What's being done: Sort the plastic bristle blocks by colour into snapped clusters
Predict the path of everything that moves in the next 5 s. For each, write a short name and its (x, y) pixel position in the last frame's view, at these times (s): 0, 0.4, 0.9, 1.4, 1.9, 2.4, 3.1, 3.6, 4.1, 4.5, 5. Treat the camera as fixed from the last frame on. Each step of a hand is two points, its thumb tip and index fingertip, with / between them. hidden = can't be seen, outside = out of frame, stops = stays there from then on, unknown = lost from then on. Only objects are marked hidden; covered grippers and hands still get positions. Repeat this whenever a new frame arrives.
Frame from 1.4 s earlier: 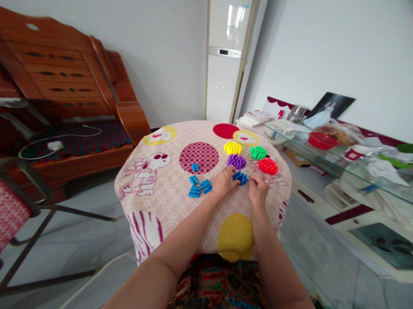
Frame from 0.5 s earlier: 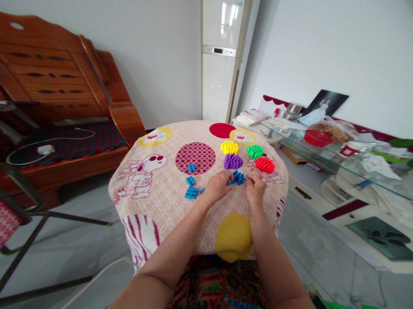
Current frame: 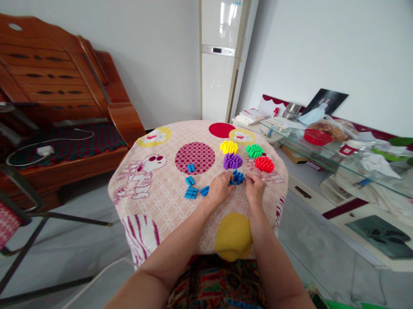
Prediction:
blue bristle block: (190, 167) (190, 167) (190, 167) (193, 169) (207, 167) (228, 174) hidden hidden hidden hidden hidden
blue bristle block: (190, 181) (190, 181) (190, 181) (190, 181) (190, 181) (190, 181) (190, 181) (204, 172) (225, 175) (227, 175) hidden
left hand: (231, 186)/(233, 180) (233, 186)/(234, 176) (227, 183)/(227, 174) (195, 171)/(197, 162) (212, 169)/(211, 166) (228, 169)/(229, 174) (203, 168)/(204, 165) (206, 175)/(206, 168) (224, 180)/(227, 173) (225, 181)/(227, 174) (204, 178)/(205, 173)

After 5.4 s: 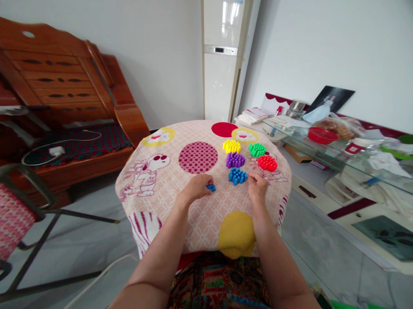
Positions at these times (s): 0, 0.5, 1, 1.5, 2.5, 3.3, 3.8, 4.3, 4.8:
blue bristle block: (210, 187) (226, 181) (240, 184) (241, 180) hidden hidden hidden hidden hidden
blue bristle block: (194, 192) (194, 192) (194, 192) (194, 192) (199, 191) (230, 178) hidden hidden hidden
blue block cluster: (237, 176) (237, 176) (237, 176) (237, 176) (237, 176) (237, 176) (237, 176) (236, 170) (203, 148)
purple block cluster: (236, 160) (236, 160) (236, 160) (236, 160) (236, 160) (236, 160) (236, 160) (236, 160) (215, 163)
red block cluster: (267, 163) (267, 163) (267, 163) (267, 163) (267, 163) (267, 163) (267, 163) (266, 164) (229, 165)
left hand: (209, 192)/(212, 187) (225, 183)/(226, 181) (241, 187)/(242, 186) (242, 184)/(241, 180) (200, 190)/(200, 187) (226, 182)/(228, 177) (234, 168)/(234, 164) (241, 186)/(246, 182) (203, 154)/(201, 148)
right hand: (250, 177)/(246, 175) (250, 178)/(246, 175) (251, 178)/(247, 175) (251, 178)/(246, 175) (251, 178)/(246, 175) (251, 178)/(246, 175) (252, 178)/(249, 175) (274, 155)/(276, 155) (219, 152)/(218, 149)

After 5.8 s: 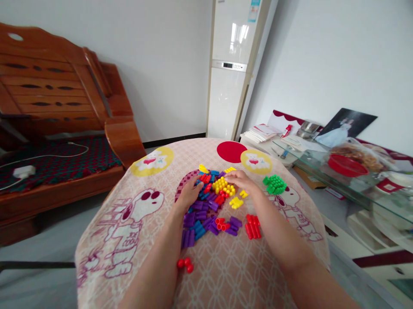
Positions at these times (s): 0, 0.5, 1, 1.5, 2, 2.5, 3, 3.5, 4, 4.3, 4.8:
yellow block cluster: (225, 187) (215, 204) (215, 204) hidden hidden hidden hidden hidden hidden hidden hidden
green block cluster: (275, 185) (268, 186) (265, 189) (230, 209) (234, 213) hidden hidden hidden hidden hidden hidden
mixed-colour block pile: (214, 204) (214, 210) (213, 211) (218, 211) (221, 211) (212, 210) (215, 209) (212, 210) stops
left hand: (203, 182)/(203, 176) (206, 180)/(207, 173) (161, 176)/(161, 172) (210, 182)/(211, 173) (204, 221)/(199, 197) (220, 212)/(219, 196) (198, 255)/(196, 220) (194, 190)/(197, 177) (189, 185)/(187, 182) (194, 186)/(195, 183) (193, 186)/(195, 183)
right hand: (225, 179)/(223, 179) (262, 167)/(260, 165) (261, 179)/(263, 175) (238, 198)/(231, 186) (257, 208)/(256, 200) (220, 179)/(218, 166) (248, 190)/(245, 184) (259, 176)/(258, 170) (233, 178)/(231, 182) (234, 186)/(229, 186) (231, 184)/(227, 179)

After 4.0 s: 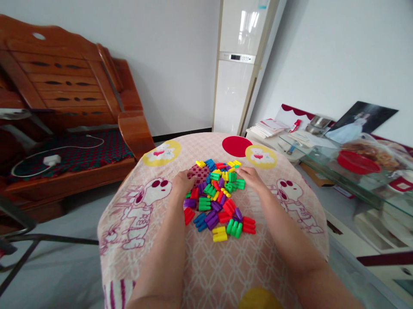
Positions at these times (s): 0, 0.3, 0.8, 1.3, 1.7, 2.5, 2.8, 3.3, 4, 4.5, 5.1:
yellow bristle block: hidden hidden (231, 172) (230, 182) (235, 189) (268, 179) (273, 178) (281, 175) stops
yellow bristle block: (201, 163) (201, 163) (201, 163) (201, 163) (201, 163) (201, 163) (201, 163) (201, 163) (201, 163) (198, 166) (264, 176)
right hand: (236, 171)/(234, 174) (236, 178)/(232, 178) (234, 175)/(231, 171) (237, 176)/(231, 173) (232, 188)/(229, 187) (270, 177)/(265, 175) (275, 182)/(271, 181) (284, 177)/(281, 176) (235, 169)/(232, 166) (199, 167)/(197, 168) (266, 176)/(263, 174)

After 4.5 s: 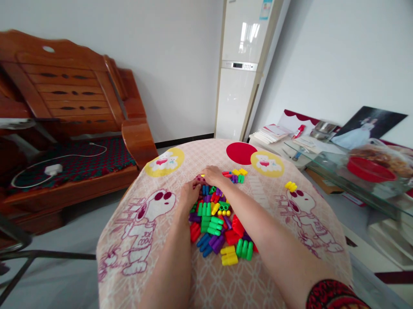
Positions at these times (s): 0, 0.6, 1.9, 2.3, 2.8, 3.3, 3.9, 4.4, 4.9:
yellow bristle block: (203, 176) (273, 187) (290, 188) (290, 188) (290, 188) hidden hidden hidden hidden
yellow bristle block: (231, 198) (231, 198) (232, 199) (237, 197) (259, 194) (264, 188) (286, 189) stops
right hand: (204, 176)/(202, 178) (274, 186)/(272, 183) (239, 198)/(234, 192) (242, 198)/(239, 196) (266, 188)/(262, 188) (270, 190)/(266, 189) (292, 191)/(290, 191) (257, 185)/(253, 186) (223, 184)/(219, 182)

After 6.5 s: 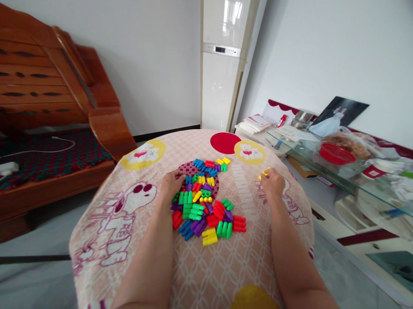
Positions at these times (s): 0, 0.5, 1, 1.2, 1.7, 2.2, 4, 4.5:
yellow bristle block: (206, 199) (205, 199) (278, 171) (276, 176) (270, 179) (269, 178) hidden hidden
yellow bristle block: (201, 180) (201, 180) (201, 180) (201, 180) (201, 180) (201, 180) (249, 179) (280, 176)
right hand: (262, 175)/(262, 173) (209, 200)/(210, 202) (276, 170)/(275, 173) (277, 175)/(277, 177) (277, 173)/(275, 179) (220, 176)/(219, 181) (255, 180)/(251, 178) (283, 174)/(282, 177)

